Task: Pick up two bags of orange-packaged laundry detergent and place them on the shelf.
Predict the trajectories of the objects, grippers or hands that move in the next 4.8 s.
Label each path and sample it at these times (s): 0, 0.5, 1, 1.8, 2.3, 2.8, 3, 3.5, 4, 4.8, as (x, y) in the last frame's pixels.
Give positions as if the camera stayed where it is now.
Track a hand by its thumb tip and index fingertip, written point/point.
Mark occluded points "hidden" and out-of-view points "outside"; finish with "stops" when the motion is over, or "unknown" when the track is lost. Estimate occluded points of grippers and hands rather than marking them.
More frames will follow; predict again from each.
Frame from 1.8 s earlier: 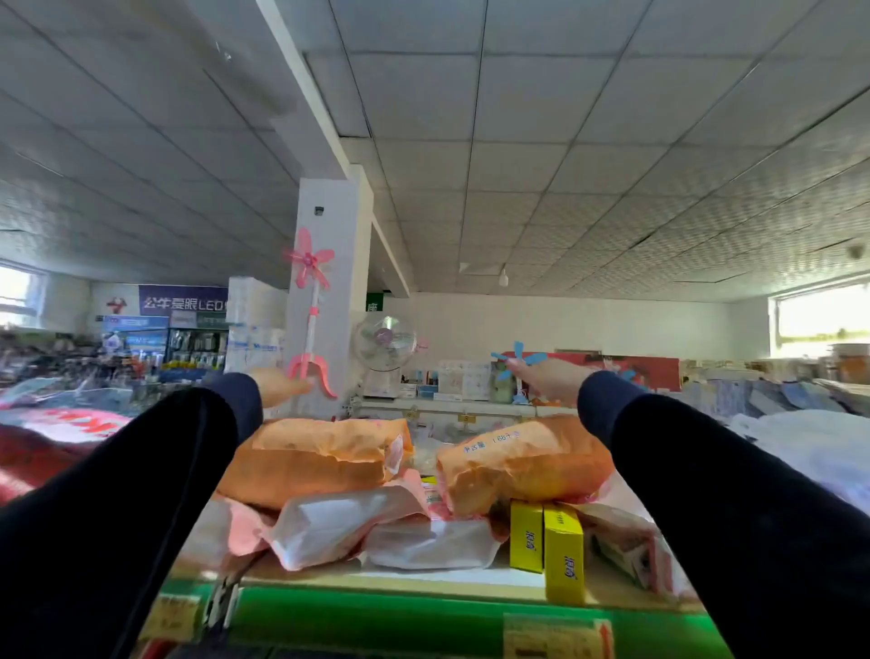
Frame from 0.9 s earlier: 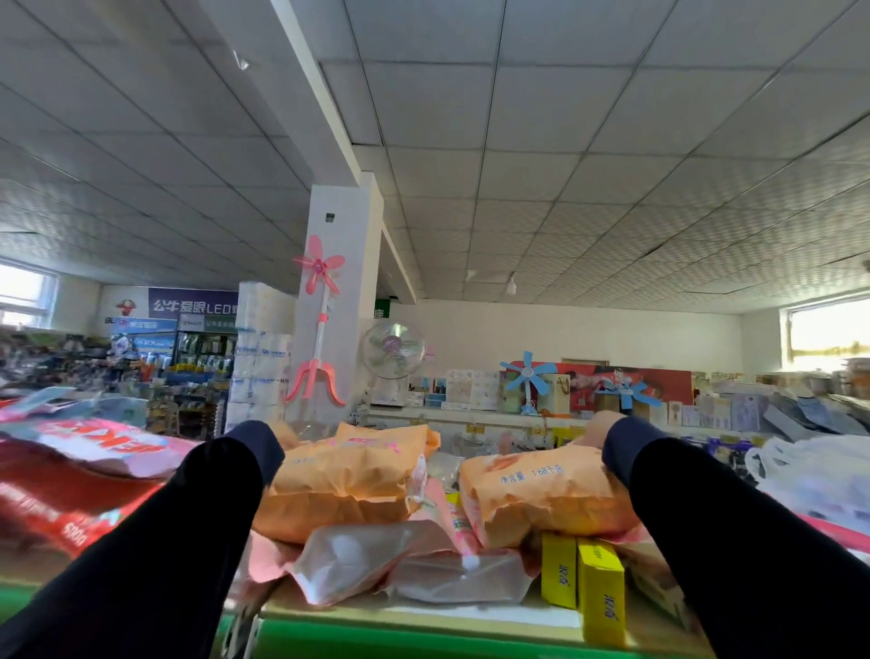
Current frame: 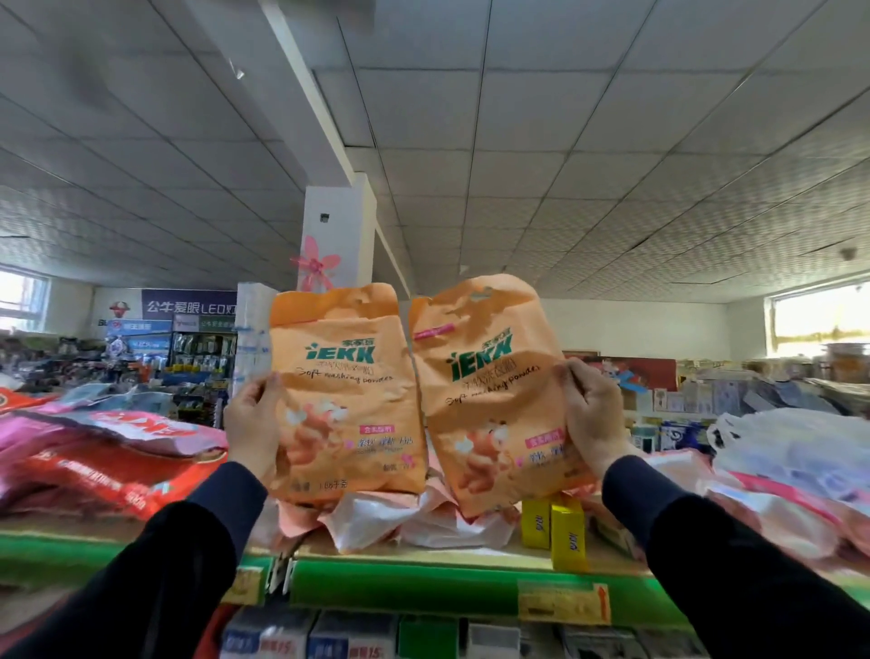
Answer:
orange washing powder bag: (345, 394) (344, 396) (346, 392) (336, 329) outside hidden hidden hidden hidden hidden
orange washing powder bag with pink corner label: (499, 394) (500, 398) (497, 398) (520, 343) (383, 339) hidden hidden hidden hidden hidden
left hand: (278, 371)/(288, 389) (317, 367)/(320, 375) (323, 377)/(329, 375) (310, 301)/(292, 302) outside unknown
right hand: (559, 364)/(547, 373) (505, 359)/(510, 375) (502, 367)/(503, 383) (544, 322)/(540, 329) (406, 311)/(398, 323) outside unknown

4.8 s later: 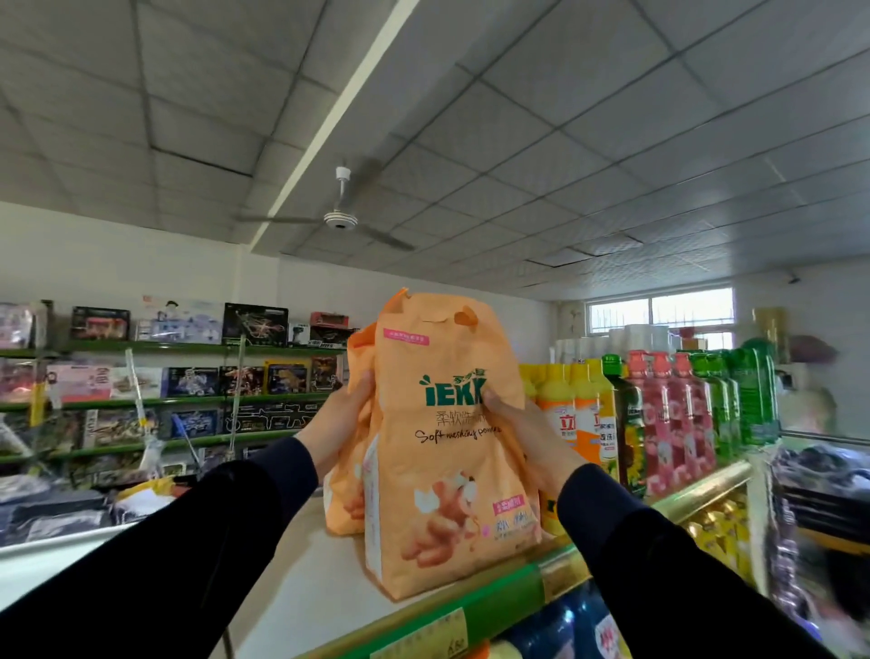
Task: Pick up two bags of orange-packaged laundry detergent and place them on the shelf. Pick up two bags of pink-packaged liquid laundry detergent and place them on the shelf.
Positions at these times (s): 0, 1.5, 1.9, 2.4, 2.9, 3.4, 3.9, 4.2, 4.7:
orange washing powder bag: (356, 435) (363, 378) (364, 382) (356, 408) (356, 408) (356, 408) (356, 408) (356, 408) hidden
orange washing powder bag with pink corner label: (449, 442) (447, 442) (447, 439) (451, 436) (449, 437) (452, 434) (437, 426) (437, 426) hidden
left hand: (372, 367)/(391, 386) (407, 376)/(377, 388) (398, 399)/(382, 399) (432, 436)/(397, 412) (420, 435)/(374, 414) (435, 445)/(360, 388) (514, 495)/(471, 406) outside/(678, 530) unknown
right hand: (484, 391)/(476, 390) (517, 380)/(494, 397) (518, 391)/(492, 404) (515, 414)/(505, 420) (518, 418)/(524, 415) (525, 423)/(539, 410) (632, 487)/(668, 426) outside unknown

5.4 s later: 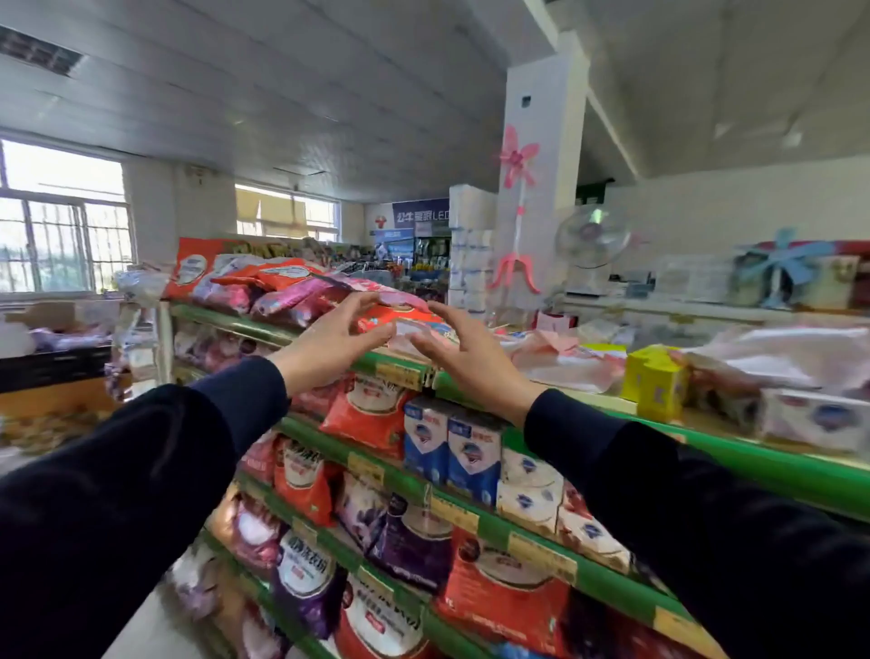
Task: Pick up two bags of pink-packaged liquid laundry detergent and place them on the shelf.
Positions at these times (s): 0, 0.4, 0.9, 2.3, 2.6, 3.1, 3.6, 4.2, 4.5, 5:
pink floral detergent pouch: (417, 338) (417, 338) (417, 338) (425, 288) (416, 289) (405, 282) (406, 285) (382, 271) (285, 281) outside
pink floral detergent pouch: (537, 356) (537, 356) (537, 356) (443, 254) (439, 259) (443, 263) (444, 264) (463, 246) (432, 258) outside
left hand: (396, 324)/(381, 291) (444, 292)/(432, 277) (468, 310)/(460, 295) (428, 251)/(419, 236) (430, 245)/(425, 258) (407, 239)/(409, 257) (414, 276)/(413, 283) (381, 255)/(374, 259) (287, 255)/(278, 264) outside
right hand: (411, 335)/(423, 302) (490, 274)/(502, 271) (523, 303)/(548, 308) (520, 245)/(545, 206) (521, 236)/(527, 244) (525, 254)/(528, 268) (514, 288)/(516, 309) (495, 265)/(494, 267) (423, 268)/(415, 275) outside

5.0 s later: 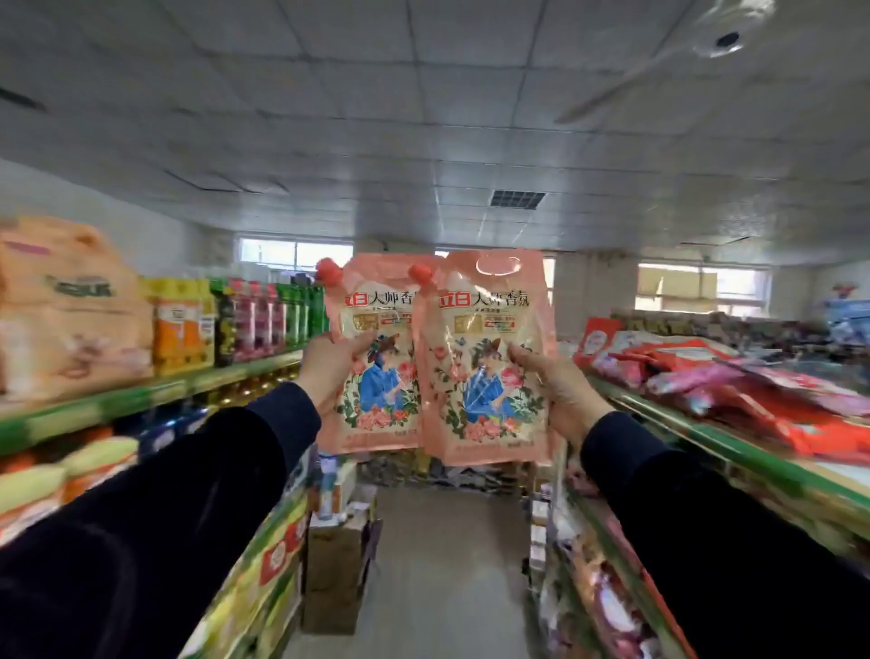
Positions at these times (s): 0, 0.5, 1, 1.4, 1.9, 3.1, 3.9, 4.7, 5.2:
pink floral detergent pouch: (374, 353) outside outside outside outside outside outside outside outside
pink floral detergent pouch: (485, 357) (122, 325) outside outside outside outside outside outside outside
left hand: (378, 333)/(362, 339) outside outside outside outside outside outside outside (60, 401)/(21, 327)
right hand: (505, 352)/(500, 357) (150, 320)/(158, 323) outside outside outside outside outside/(2, 329) (20, 326)/(66, 319) (102, 389)/(177, 359)

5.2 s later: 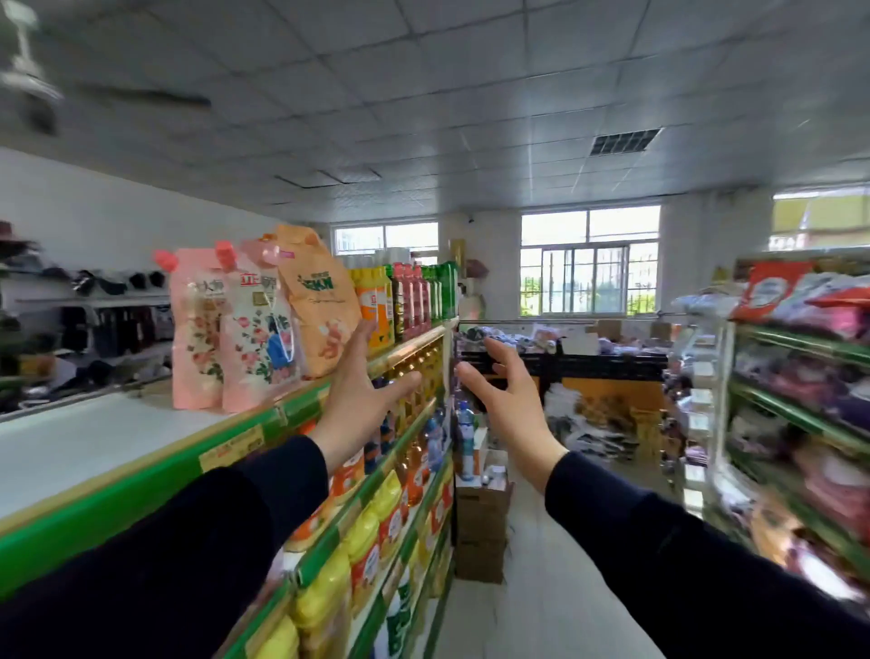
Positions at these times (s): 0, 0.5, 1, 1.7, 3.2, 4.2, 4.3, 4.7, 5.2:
left hand: (420, 371)/(373, 314) outside unknown
right hand: (460, 359)/(484, 332) outside unknown

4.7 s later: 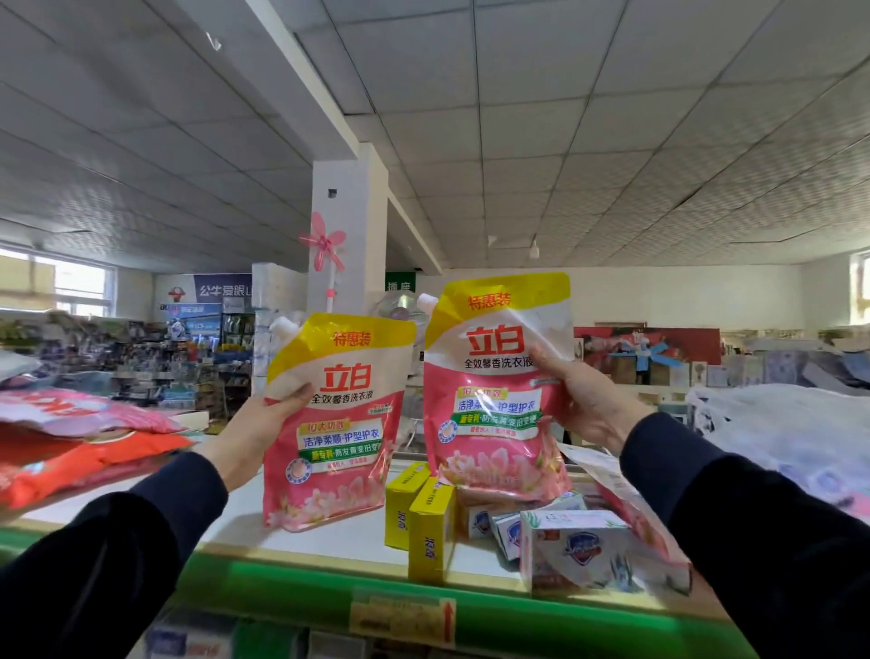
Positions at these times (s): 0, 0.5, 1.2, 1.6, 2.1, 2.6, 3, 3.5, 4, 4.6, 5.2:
pink detergent pouch with yellow top: (336, 421) (304, 375) hidden hidden hidden hidden hidden hidden hidden hidden hidden
pink detergent pouch with yellow top: (496, 387) (468, 330) outside hidden hidden hidden hidden hidden hidden hidden hidden
left hand: (316, 389)/(320, 388) (271, 331)/(271, 337) unknown
right hand: (525, 349)/(513, 362) (493, 286)/(478, 292) (141, 335)/(32, 365) unknown

